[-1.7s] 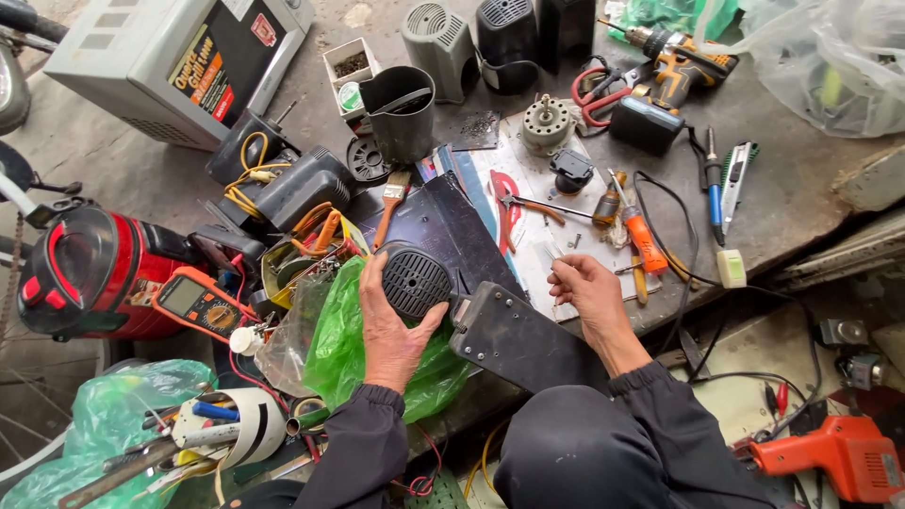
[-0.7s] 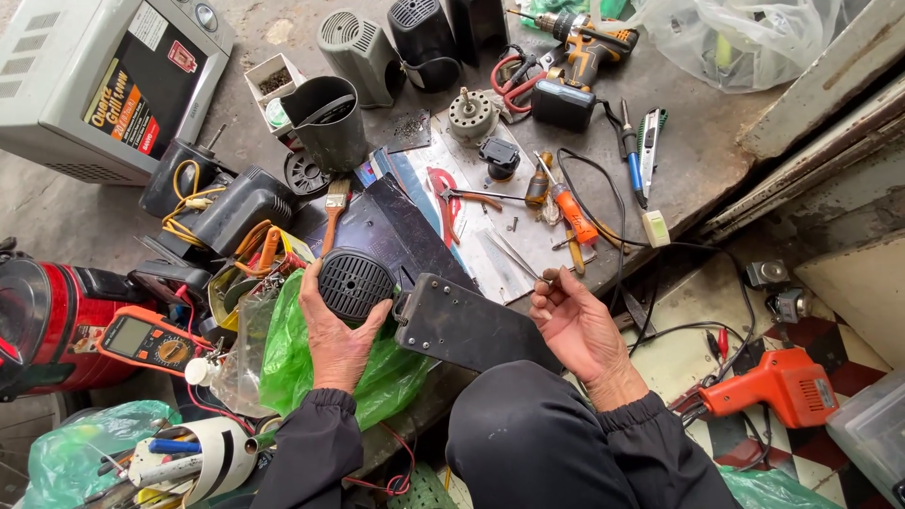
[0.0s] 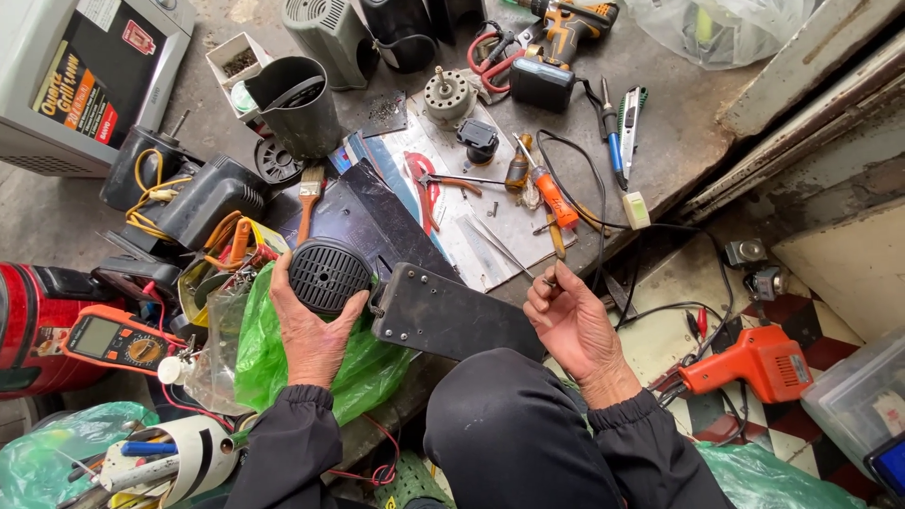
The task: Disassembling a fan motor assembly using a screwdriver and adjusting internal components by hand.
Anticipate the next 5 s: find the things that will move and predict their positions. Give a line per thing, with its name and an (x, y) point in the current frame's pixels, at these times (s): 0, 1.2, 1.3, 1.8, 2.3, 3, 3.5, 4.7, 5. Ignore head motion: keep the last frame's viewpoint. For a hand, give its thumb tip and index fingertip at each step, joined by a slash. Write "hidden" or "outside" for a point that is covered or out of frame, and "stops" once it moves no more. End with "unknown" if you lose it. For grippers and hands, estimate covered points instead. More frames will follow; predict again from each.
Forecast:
small metal screw: (552, 281) (568, 298) (568, 296) (575, 288) (560, 274) (533, 272) (533, 276) hidden hidden
right hand: (560, 262)/(549, 274) (582, 290)/(580, 291) (580, 292)/(579, 290) (582, 282)/(579, 282) (572, 278)/(565, 264) (566, 269)/(541, 265) (562, 272)/(541, 268) (517, 234)/(517, 224) (518, 235)/(518, 232)

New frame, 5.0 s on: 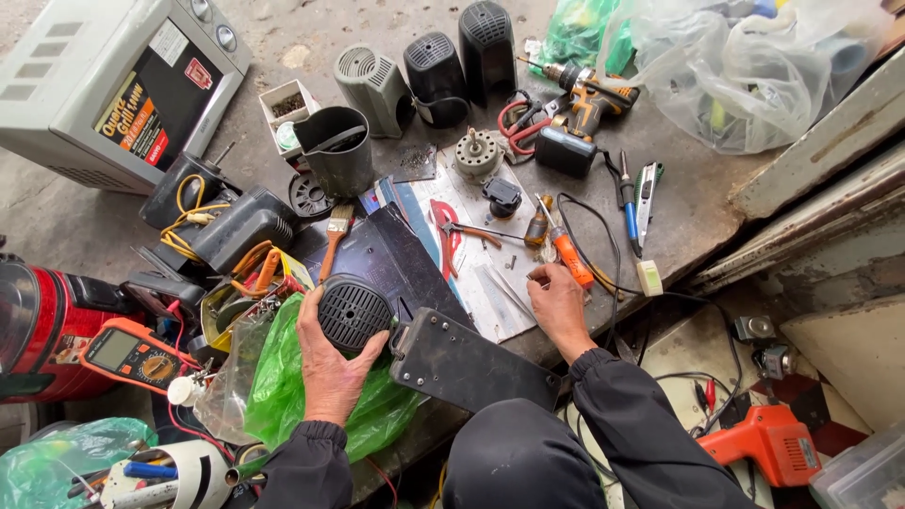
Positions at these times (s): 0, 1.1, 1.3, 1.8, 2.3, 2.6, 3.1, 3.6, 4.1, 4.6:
black headlamp with orange ring: (502, 197) (495, 190) (494, 192) (511, 279) (297, 377) (331, 336) (357, 335) (355, 318) (411, 339) (430, 419)
left hand: (383, 338)/(321, 290) (386, 341)/(320, 290) (386, 342)/(320, 291) (385, 340)/(316, 293) (373, 345)/(310, 300) (376, 342)/(312, 298) (378, 340)/(312, 295) (379, 341)/(308, 294) (363, 352)/(321, 282) (322, 354)/(332, 278)
right hand: (534, 284)/(533, 280) (493, 215)/(507, 180) (501, 209)/(507, 186) (523, 288)/(551, 270) (393, 395)/(416, 307) (396, 373)/(427, 294) (393, 392)/(425, 309) (390, 377)/(422, 296) (434, 374)/(467, 303) (437, 403)/(465, 337)

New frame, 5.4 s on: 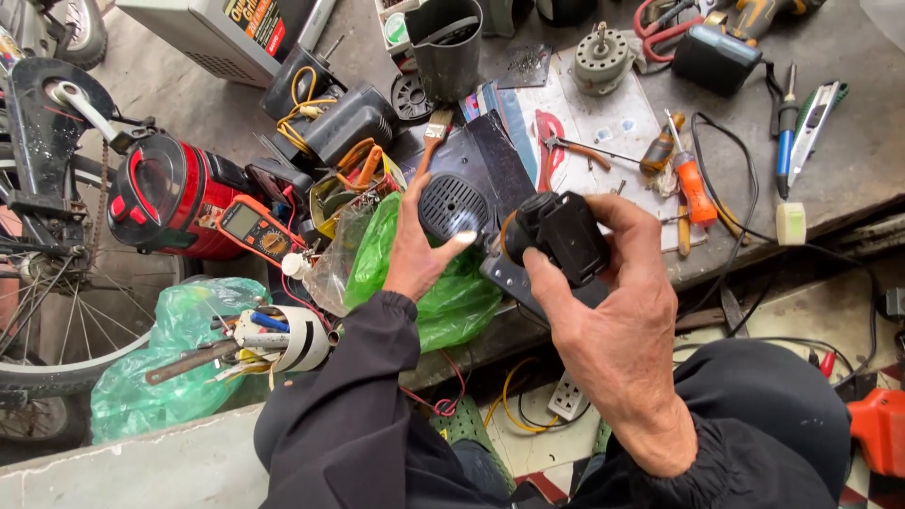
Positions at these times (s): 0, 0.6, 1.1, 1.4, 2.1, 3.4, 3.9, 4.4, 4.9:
black headlamp with orange ring: (557, 238) (550, 227) (542, 230) (536, 233) (530, 242) (524, 252) (517, 255) (515, 261) (510, 268)
left hand: (472, 241)/(428, 176) (476, 242)/(428, 179) (475, 245)/(428, 184) (475, 245)/(427, 186) (475, 249)/(422, 193) stops
right hand: (539, 267)/(589, 203) (530, 263)/(578, 191) (521, 264)/(569, 191) (516, 267)/(561, 197) (513, 279)/(555, 204) (501, 292)/(548, 214) (497, 294)/(543, 219) (497, 298)/(547, 226) (487, 307)/(534, 238)

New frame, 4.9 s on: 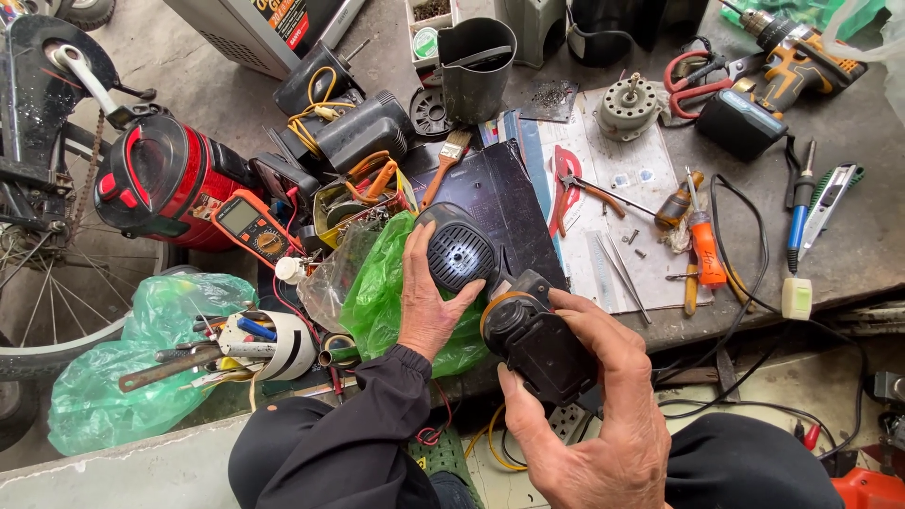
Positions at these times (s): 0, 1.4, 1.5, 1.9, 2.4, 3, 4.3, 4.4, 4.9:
right hand: (509, 381)/(570, 319) (513, 382)/(576, 317) (514, 383)/(578, 318) (519, 381)/(584, 320) (520, 384)/(584, 321) (520, 388)/(585, 321) (524, 379)/(588, 314) (524, 379)/(589, 311) (520, 374)/(581, 313)

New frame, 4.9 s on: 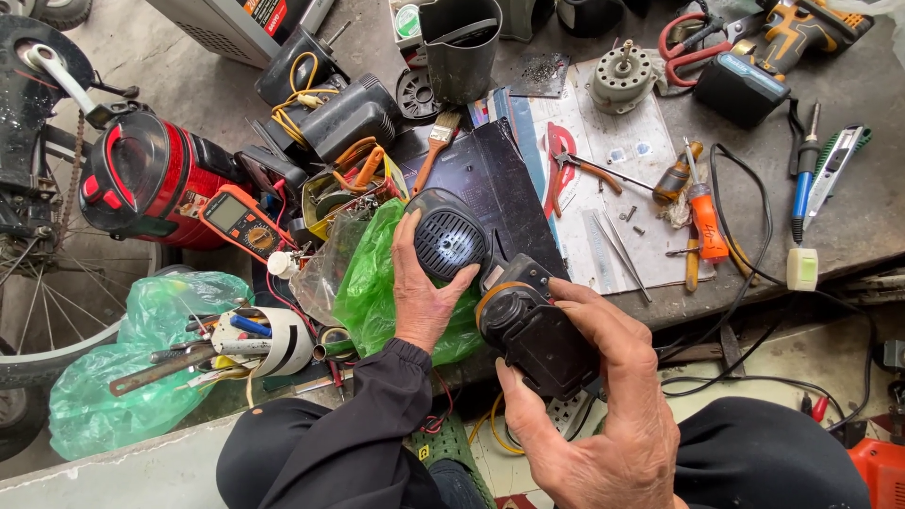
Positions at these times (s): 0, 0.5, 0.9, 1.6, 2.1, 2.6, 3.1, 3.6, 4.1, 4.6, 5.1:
black headlamp with orange ring: (539, 338) (529, 344) (529, 342) (529, 344) (554, 341) (568, 350) (555, 334) (489, 289) (479, 289) (488, 294) (482, 306)
right hand: (508, 376)/(571, 310) (497, 384)/(561, 313) (498, 380)/(560, 311) (498, 379)/(558, 310) (521, 379)/(594, 302) (532, 390)/(606, 309) (525, 366)/(583, 286) (468, 323)/(506, 243) (466, 325)/(496, 245) (472, 328)/(507, 248) (465, 339)/(499, 261)

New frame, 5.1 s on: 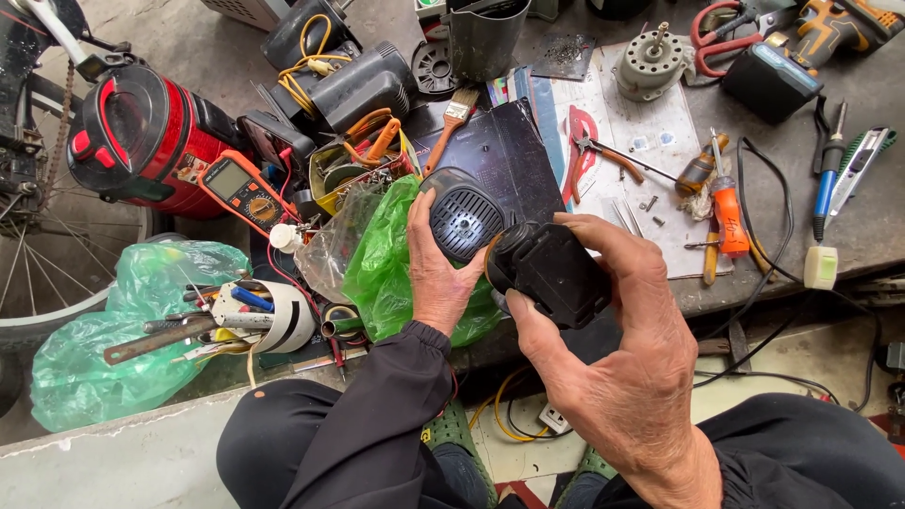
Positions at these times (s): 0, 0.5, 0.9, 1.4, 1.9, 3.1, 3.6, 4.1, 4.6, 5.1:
black headlamp with orange ring: (549, 271) (541, 271) (548, 270) (559, 266) (556, 267) (548, 271) (544, 282) (558, 337) (567, 307) (548, 304)
right hand: (524, 307)/(575, 221) (516, 308)/(566, 221) (523, 307)/(578, 220) (534, 303)/(593, 218) (530, 304)/(585, 218) (521, 309)/(579, 223) (521, 319)/(575, 236) (522, 377)/(594, 298) (535, 346)/(611, 260) (520, 343)/(584, 260)

